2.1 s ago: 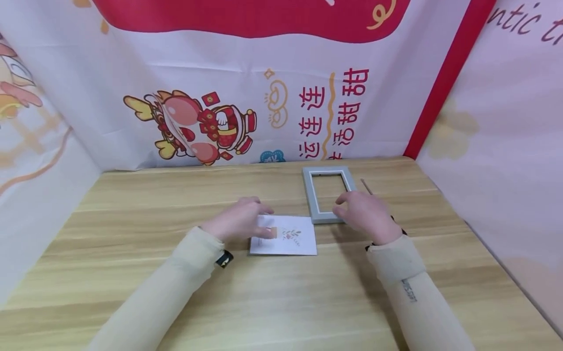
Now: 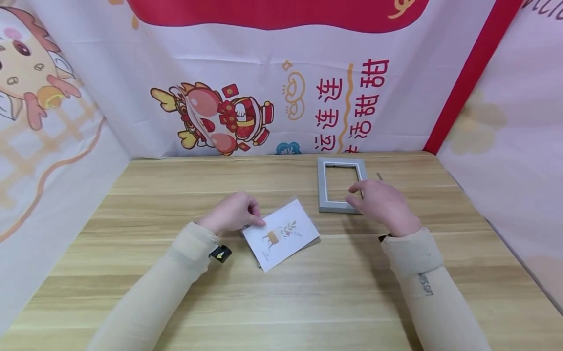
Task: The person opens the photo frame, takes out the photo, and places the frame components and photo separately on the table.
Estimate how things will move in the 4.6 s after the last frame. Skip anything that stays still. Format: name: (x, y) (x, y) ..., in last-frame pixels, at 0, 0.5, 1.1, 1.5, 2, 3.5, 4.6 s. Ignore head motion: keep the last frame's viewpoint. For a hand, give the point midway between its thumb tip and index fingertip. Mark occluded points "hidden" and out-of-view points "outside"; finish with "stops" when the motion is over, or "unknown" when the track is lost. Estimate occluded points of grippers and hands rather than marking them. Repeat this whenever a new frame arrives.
clear plastic sheet: (281, 233) (282, 224) (249, 164) (234, 177) (235, 183) hidden hidden
white deer photo: (281, 234) (281, 234) (281, 234) (281, 234) (281, 234) (277, 241) (297, 175)
left hand: (257, 223) (256, 217) (227, 168) (218, 179) (210, 191) (247, 216) (254, 224)
right hand: (344, 195) (345, 196) (343, 197) (341, 199) (337, 202) (292, 224) (299, 152)

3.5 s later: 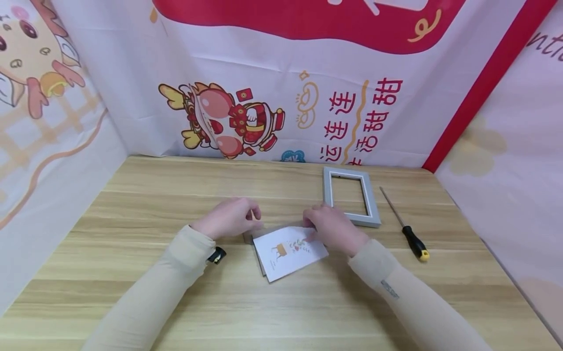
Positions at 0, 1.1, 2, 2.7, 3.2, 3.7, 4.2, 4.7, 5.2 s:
white deer photo: (290, 252) (314, 185) (286, 198) stops
brown backing board with stand: (289, 253) (289, 253) (289, 253) (289, 253) (291, 247) (293, 246) (292, 244) (275, 215) (270, 225)
left hand: (257, 224) (264, 231) (270, 243) (274, 247) (274, 246) (278, 254) (283, 259) (267, 217) (250, 228)
right hand: (301, 234) (313, 162) (273, 180) (281, 171) (329, 188) (347, 213) (347, 214) (357, 208) (362, 204)

